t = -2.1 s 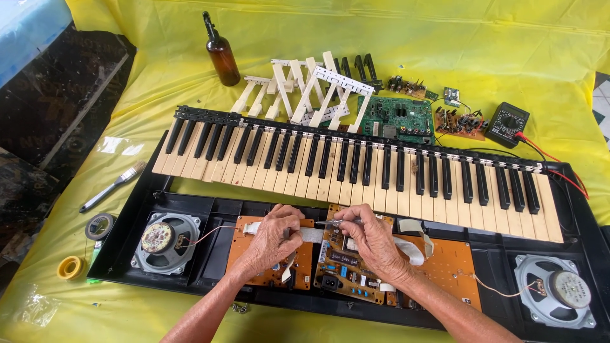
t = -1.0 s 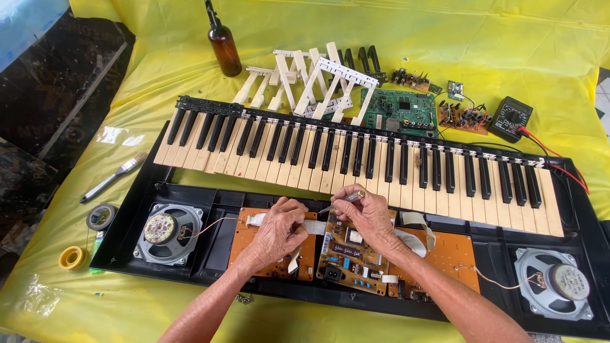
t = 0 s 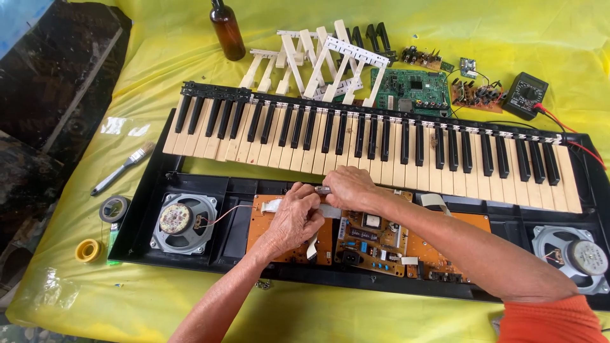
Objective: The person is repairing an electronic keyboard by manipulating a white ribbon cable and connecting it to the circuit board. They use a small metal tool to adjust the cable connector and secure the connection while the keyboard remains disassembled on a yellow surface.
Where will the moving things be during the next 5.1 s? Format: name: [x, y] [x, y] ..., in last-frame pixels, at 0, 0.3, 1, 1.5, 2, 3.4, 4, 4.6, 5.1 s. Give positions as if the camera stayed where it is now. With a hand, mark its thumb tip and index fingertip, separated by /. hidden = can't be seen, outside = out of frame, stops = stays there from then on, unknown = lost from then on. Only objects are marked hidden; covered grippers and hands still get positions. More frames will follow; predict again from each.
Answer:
small metal screwdriver: [323, 190] [323, 188] [333, 204] [306, 190] [307, 187] [293, 237] [284, 237] [286, 240] [242, 259]
white ribbon cable: [326, 211] [321, 211] [299, 214] [288, 213] [285, 213] [267, 219] stops
left hand: [318, 213]/[313, 215] [316, 213]/[311, 214] [288, 246]/[284, 255] [268, 255]/[265, 264] [268, 266]/[267, 268] [231, 284]/[229, 281] [231, 283]/[229, 280] [214, 285]/[211, 283] [228, 252]/[234, 248]
right hand: [335, 196]/[338, 200] [331, 195]/[338, 200] [339, 208]/[338, 201] [297, 200]/[308, 200] [299, 198]/[309, 198] [291, 240]/[287, 233] [283, 243]/[280, 237] [286, 243]/[272, 235] [236, 256]/[232, 250]

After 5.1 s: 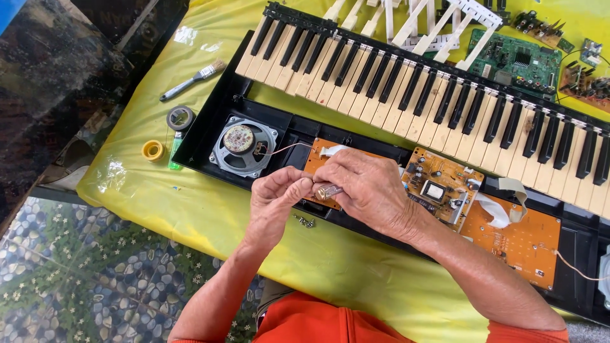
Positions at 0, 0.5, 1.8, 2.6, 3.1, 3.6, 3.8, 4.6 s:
small metal screwdriver: [328, 191] [355, 168] [301, 154] [304, 154] [303, 159] [315, 154] [316, 153] [330, 159]
left hand: [310, 182]/[315, 180] [328, 172]/[334, 169] [302, 181]/[299, 182] [300, 179]/[297, 182] [300, 179]/[296, 181] [298, 179]/[296, 181] [299, 180]/[296, 182] [304, 168]/[305, 164]
right hand: [321, 187]/[321, 181] [339, 174]/[335, 167] [306, 159]/[306, 156] [308, 160]/[311, 152] [306, 160]/[310, 156] [305, 160]/[310, 158] [305, 156]/[309, 155] [313, 166]/[319, 160]

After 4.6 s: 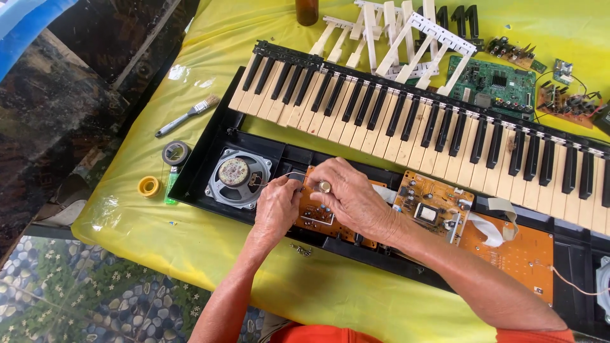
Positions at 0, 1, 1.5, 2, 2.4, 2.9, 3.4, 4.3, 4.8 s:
small metal screwdriver: [323, 187] [331, 194] [333, 192] [332, 195] [329, 196] [312, 190] [308, 191] [306, 189] hidden
left hand: [299, 194]/[300, 190] [303, 186]/[304, 184] [300, 185]/[301, 188] [300, 190]/[302, 191] [299, 191]/[302, 191] [300, 191]/[304, 190] [301, 190]/[307, 191] [299, 189]/[309, 190] [295, 187]/[311, 176]
right hand: [308, 194]/[313, 188] [317, 192]/[318, 189] [318, 193]/[318, 187] [316, 196]/[317, 190] [316, 196]/[315, 187] [322, 197]/[327, 197] [321, 201]/[324, 192] [324, 195]/[328, 192] [313, 204]/[320, 196]

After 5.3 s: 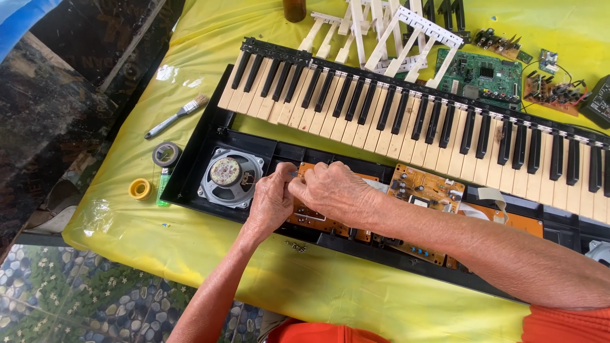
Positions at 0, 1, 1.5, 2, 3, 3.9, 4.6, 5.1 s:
left hand: [287, 185]/[297, 169] [288, 182]/[299, 171] [285, 181]/[295, 176] [291, 187]/[295, 186] [289, 189]/[295, 185] [302, 182]/[297, 183] [308, 186]/[303, 177] [303, 181]/[305, 179]
right hand: [316, 186]/[310, 179] [309, 187]/[312, 181] [308, 179]/[313, 175] [313, 175]/[314, 176] [304, 182]/[309, 186] [285, 169]/[287, 166] [292, 165]/[294, 160] [296, 182]/[305, 173]

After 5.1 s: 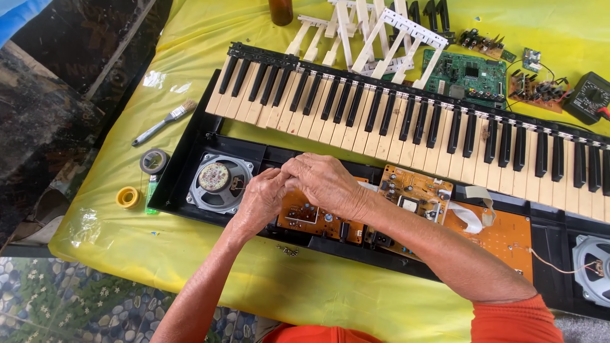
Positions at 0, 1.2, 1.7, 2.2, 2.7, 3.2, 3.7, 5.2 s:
small metal screwdriver: hidden [282, 174] [333, 161] [459, 166] [408, 195] [463, 240] hidden hidden
white ribbon cable: [368, 187] [368, 187] [368, 187] [368, 187] [380, 186] [375, 181] [363, 182] [321, 180]
left hand: [290, 185]/[292, 183] [284, 187]/[281, 188] [288, 187]/[285, 189] [295, 182]/[294, 182] [353, 190]/[354, 185] [347, 186]/[354, 178] [350, 189]/[345, 179] [265, 258]/[263, 251]
right hand: [282, 186]/[290, 177] [287, 175]/[290, 173] [333, 160]/[336, 160] [450, 159]/[444, 152] [410, 194]/[407, 187] [389, 234]/[383, 217] [381, 240]/[370, 220] [361, 237]/[348, 214]

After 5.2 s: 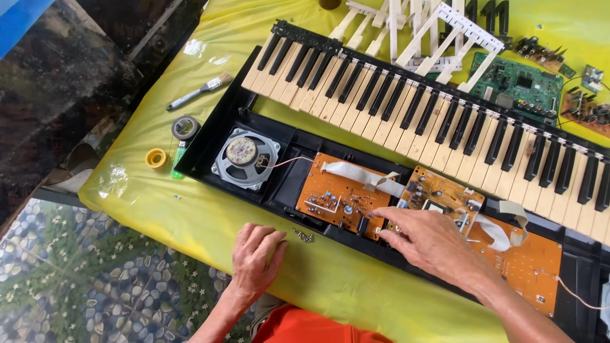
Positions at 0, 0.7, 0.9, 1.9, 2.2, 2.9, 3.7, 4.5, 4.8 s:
small metal screwdriver: hidden hidden hidden [444, 217] [464, 208] [444, 183] [411, 171] [404, 174] [405, 173]
left hand: [285, 241]/[284, 234] [295, 233]/[292, 232] [294, 234]/[291, 232] [402, 191]/[403, 194] [416, 190]/[420, 192] [398, 201]/[399, 176] [389, 227]/[390, 202] [386, 222]/[392, 206] [385, 223]/[392, 208]
right hand: [385, 237]/[375, 212] [400, 241]/[394, 220] [399, 240]/[393, 218] [422, 198]/[416, 193] [427, 196]/[425, 189] [430, 183]/[427, 178] [401, 179]/[402, 178] stops

